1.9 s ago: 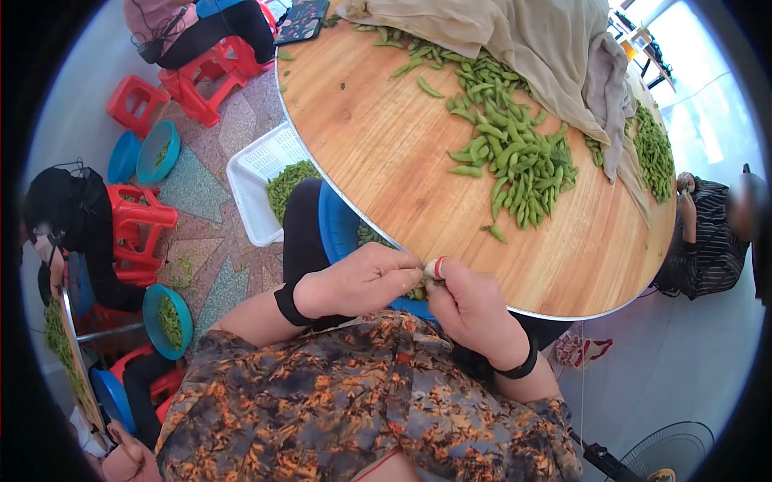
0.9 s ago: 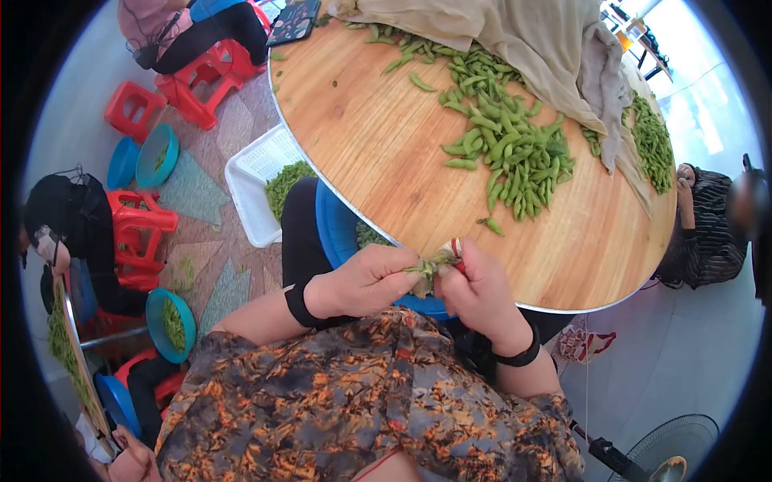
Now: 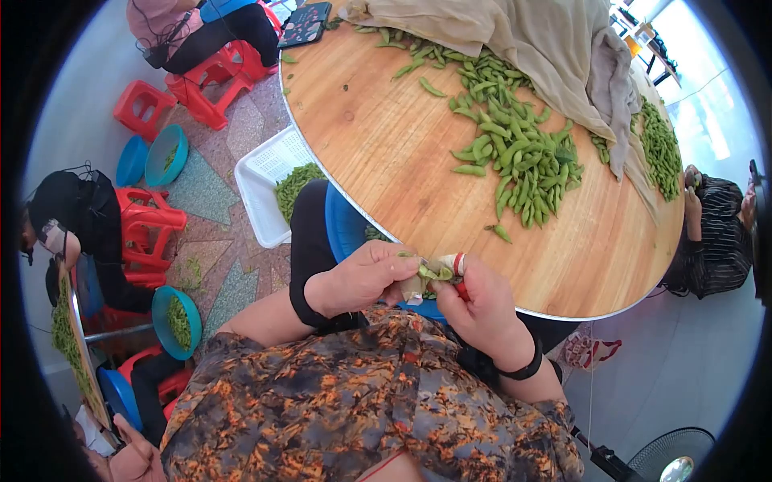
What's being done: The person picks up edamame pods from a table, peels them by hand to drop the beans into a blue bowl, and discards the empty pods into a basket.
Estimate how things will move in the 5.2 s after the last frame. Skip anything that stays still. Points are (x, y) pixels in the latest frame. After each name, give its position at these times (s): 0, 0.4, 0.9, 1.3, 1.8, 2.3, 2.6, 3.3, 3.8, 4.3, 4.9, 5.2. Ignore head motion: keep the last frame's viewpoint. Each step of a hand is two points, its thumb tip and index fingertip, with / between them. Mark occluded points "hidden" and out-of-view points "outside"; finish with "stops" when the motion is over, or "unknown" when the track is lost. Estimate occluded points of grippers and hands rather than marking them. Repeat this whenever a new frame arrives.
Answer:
small red-handled knife: (462, 290) hidden hidden hidden hidden hidden hidden hidden hidden (542, 306) (504, 300) (478, 338)
green edamame pod: (433, 271) (416, 262) (426, 257) (436, 268) (431, 273) (415, 262) (436, 248) hidden hidden hidden hidden hidden
green edamame pod: hidden hidden hidden hidden hidden hidden hidden hidden hidden (516, 291) (465, 293) (456, 292)
left hand: (417, 257)/(417, 284) (416, 279)/(418, 294) (412, 273)/(416, 286) (429, 267)/(419, 291) (427, 289)/(420, 295) (407, 276)/(413, 278) (409, 278)/(416, 271) (398, 302)/(379, 296) (403, 321)/(380, 309) (440, 323)/(438, 317) (452, 306)/(446, 321) (444, 308)/(423, 312)
right hand: (437, 286)/(439, 268) (436, 290)/(447, 280) (438, 288)/(449, 275) (436, 286)/(445, 281) (441, 284)/(437, 287) (422, 282)/(433, 276) (448, 257)/(453, 249) (457, 173)/(454, 160) (485, 205)/(487, 189) (527, 299)/(534, 271) (495, 305)/(489, 290) (468, 310)/(457, 298)

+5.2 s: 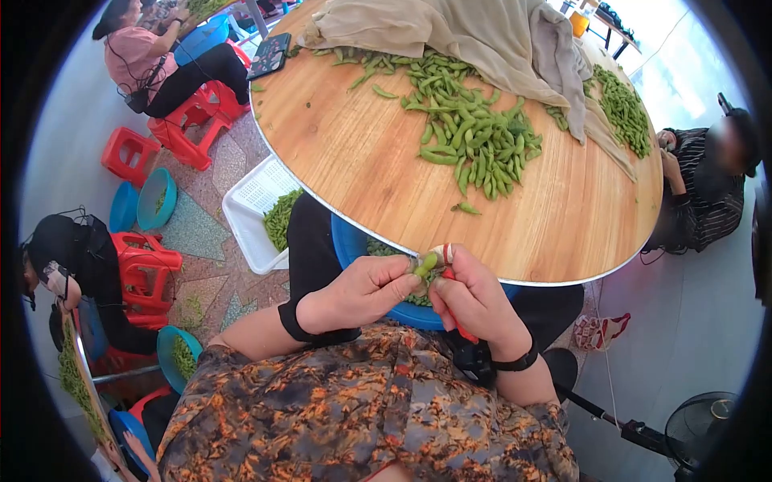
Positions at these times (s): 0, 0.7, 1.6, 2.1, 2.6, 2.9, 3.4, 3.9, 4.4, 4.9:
small red-handled knife: (456, 307) (440, 312) hidden hidden hidden (478, 221) (465, 245) (450, 257) (447, 254) (453, 277)
green edamame pod: (426, 265) (420, 267) (411, 286) (413, 282) (276, 198) hidden hidden hidden hidden hidden
short green edamame pod: (467, 208) (467, 208) (467, 208) (467, 208) (465, 207) (458, 215) (415, 229) (426, 254) (426, 251) (416, 261)
left hand: (416, 283)/(399, 291) (415, 281)/(397, 283) (407, 293)/(378, 302) (401, 288)/(373, 294) (275, 210)/(275, 210) (357, 253)/(369, 239) (411, 232)/(420, 253) (420, 264)/(403, 263) (415, 260)/(408, 254) (410, 263)/(415, 273)
right hand: (440, 280)/(427, 270) (428, 270)/(419, 270) (421, 284)/(421, 267) (436, 282)/(439, 263) (482, 219)/(481, 196) (459, 221)/(464, 189) (446, 248)/(450, 217) (438, 264)/(435, 249) (434, 258)/(433, 239) (435, 260)/(425, 247)

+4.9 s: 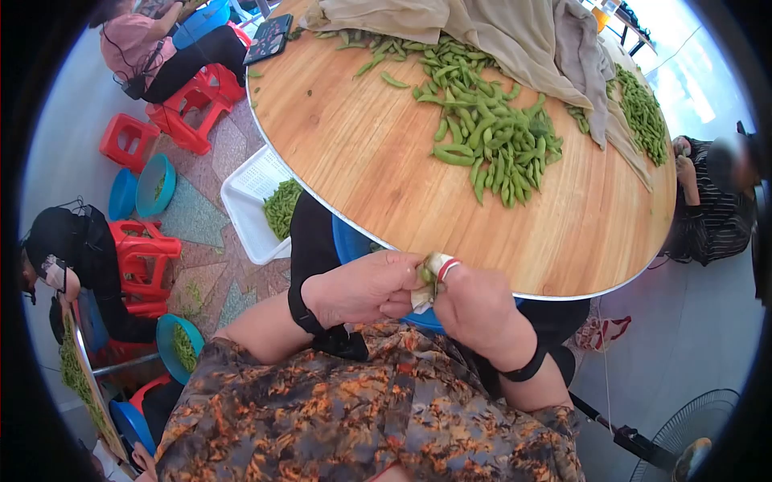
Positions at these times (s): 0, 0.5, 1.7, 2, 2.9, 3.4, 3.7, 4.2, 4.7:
small red-handled knife: (466, 297) (470, 326) (461, 317) (462, 303) (484, 338) (513, 303) (531, 278) (560, 233) (526, 247)
short green edamame pod: (426, 274) (435, 294) (426, 275) (438, 274) hidden hidden hidden hidden hidden
left hand: (419, 279)/(425, 290) (424, 290)/(413, 292) (427, 290)/(406, 290) (423, 280)/(407, 291) (316, 234)/(296, 200) (329, 242)/(329, 199) (323, 239)/(303, 193) (457, 265)/(469, 245) (470, 222)/(471, 233)
right hand: (447, 276)/(437, 264) (448, 291)/(440, 283) (438, 278)/(440, 278) (436, 271)/(440, 263) (471, 340)/(476, 326) (541, 195)/(547, 180) (523, 184)/(526, 161) (537, 204)/(541, 175) (511, 199)/(514, 175)

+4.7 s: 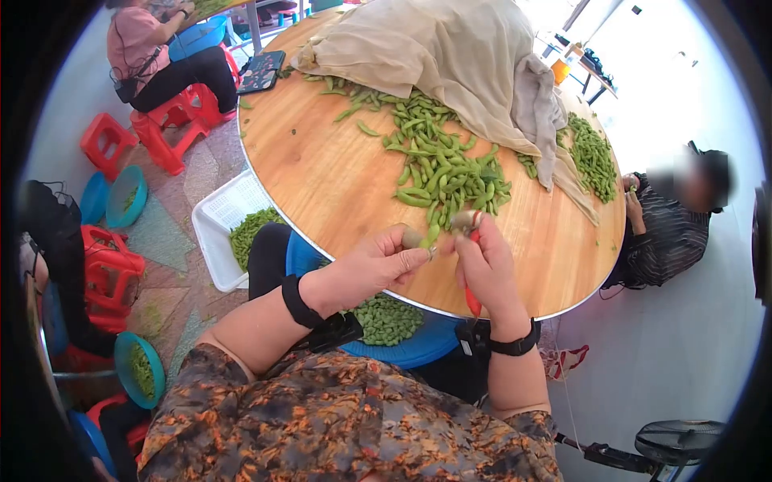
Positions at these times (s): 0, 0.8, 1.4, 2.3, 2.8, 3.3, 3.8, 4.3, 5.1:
small red-handled knife: (473, 272) (449, 301) (410, 314) (408, 308) (373, 303) (403, 267) (434, 229) (428, 297) (416, 320)
green edamame pod: (431, 236) (427, 258) (403, 259) (368, 294) (358, 291) (238, 228) hidden hidden hidden
green edamame pod: hidden hidden hidden hidden hidden hidden (411, 201) (393, 255) (391, 285)
left hand: (425, 250)/(426, 259) (413, 277)/(401, 276) (395, 258)/(385, 276) (354, 297)/(336, 298) (350, 310)/(331, 311) (242, 246)/(242, 226) (363, 270)/(379, 249) (378, 264)/(385, 275) (374, 295)/(358, 293)
right hand: (460, 233)/(463, 213) (434, 265)/(425, 258) (407, 266)/(401, 265) (383, 308)/(390, 281) (363, 307)/(367, 285) (410, 205)/(411, 182) (413, 198)/(414, 178) (424, 261)/(409, 247) (400, 291)/(393, 281)

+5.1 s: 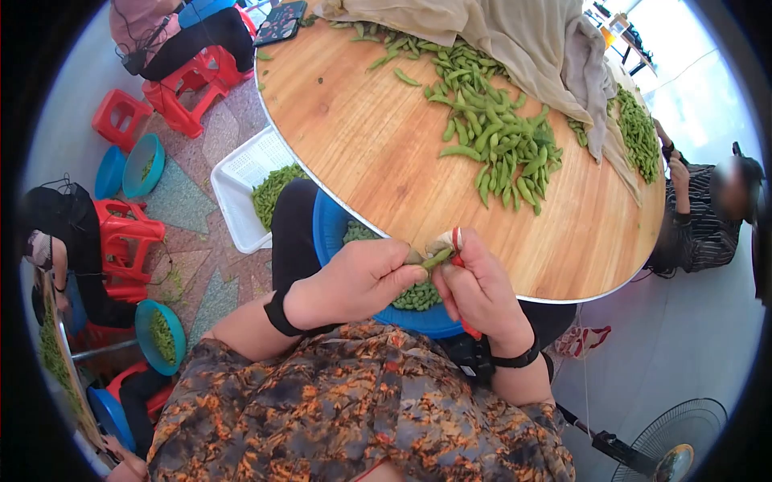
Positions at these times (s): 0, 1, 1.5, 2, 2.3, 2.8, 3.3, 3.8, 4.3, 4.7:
small red-handled knife: (463, 301) (452, 285) (453, 290) (454, 295) (455, 298) (452, 297) (449, 296) (455, 332) (494, 289) (494, 278)
green edamame pod: (437, 258) (424, 274) (424, 274) (420, 280) (429, 283) (415, 285) (427, 282) (425, 293) (477, 233) hidden
left hand: (416, 270)/(397, 266) (419, 262)/(409, 297) (419, 277)/(415, 286) (403, 276)/(426, 280) (420, 296)/(439, 278) (412, 282)/(429, 281) (424, 282)/(425, 273) (422, 304)/(416, 309) (408, 288)/(412, 273) (391, 287)/(399, 267)
right hand: (446, 266)/(439, 254) (430, 282)/(431, 281) (425, 289)/(432, 279) (429, 291)/(434, 280) (441, 287)/(449, 278) (421, 295)/(431, 285) (432, 287)/(440, 273) (436, 295)/(425, 297) (477, 243)/(472, 234) (465, 143)/(459, 116)

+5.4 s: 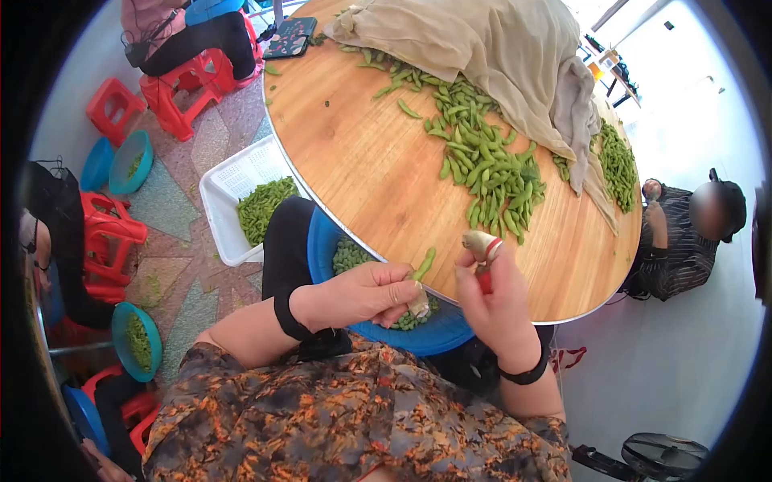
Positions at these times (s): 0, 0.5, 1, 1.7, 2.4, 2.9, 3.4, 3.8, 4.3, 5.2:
small red-handled knife: (485, 282) (455, 338) (454, 360) (452, 352) hidden hidden (450, 316) (466, 322) (487, 329) (471, 275)
long green edamame pod: (423, 265) (421, 302) (425, 336) (425, 307) (417, 294) (423, 288) (434, 306) (429, 312) (460, 300) hidden
left hand: (419, 281)/(400, 308) (414, 327)/(389, 320) (411, 353)/(381, 361) (421, 331)/(416, 321) (410, 297)/(424, 305) (422, 287)/(424, 306) (420, 319)/(418, 312) (415, 314)/(428, 318) (405, 322)/(426, 306) (400, 269)/(421, 250)
right hand: (466, 266)/(470, 239) (439, 313)/(430, 302) (434, 334)/(422, 324) (436, 309)/(430, 309) (422, 304)/(436, 295) (427, 300)/(439, 291) (429, 308)/(444, 295) (419, 321)/(433, 312) (480, 292)/(480, 284) (445, 260)/(459, 239)

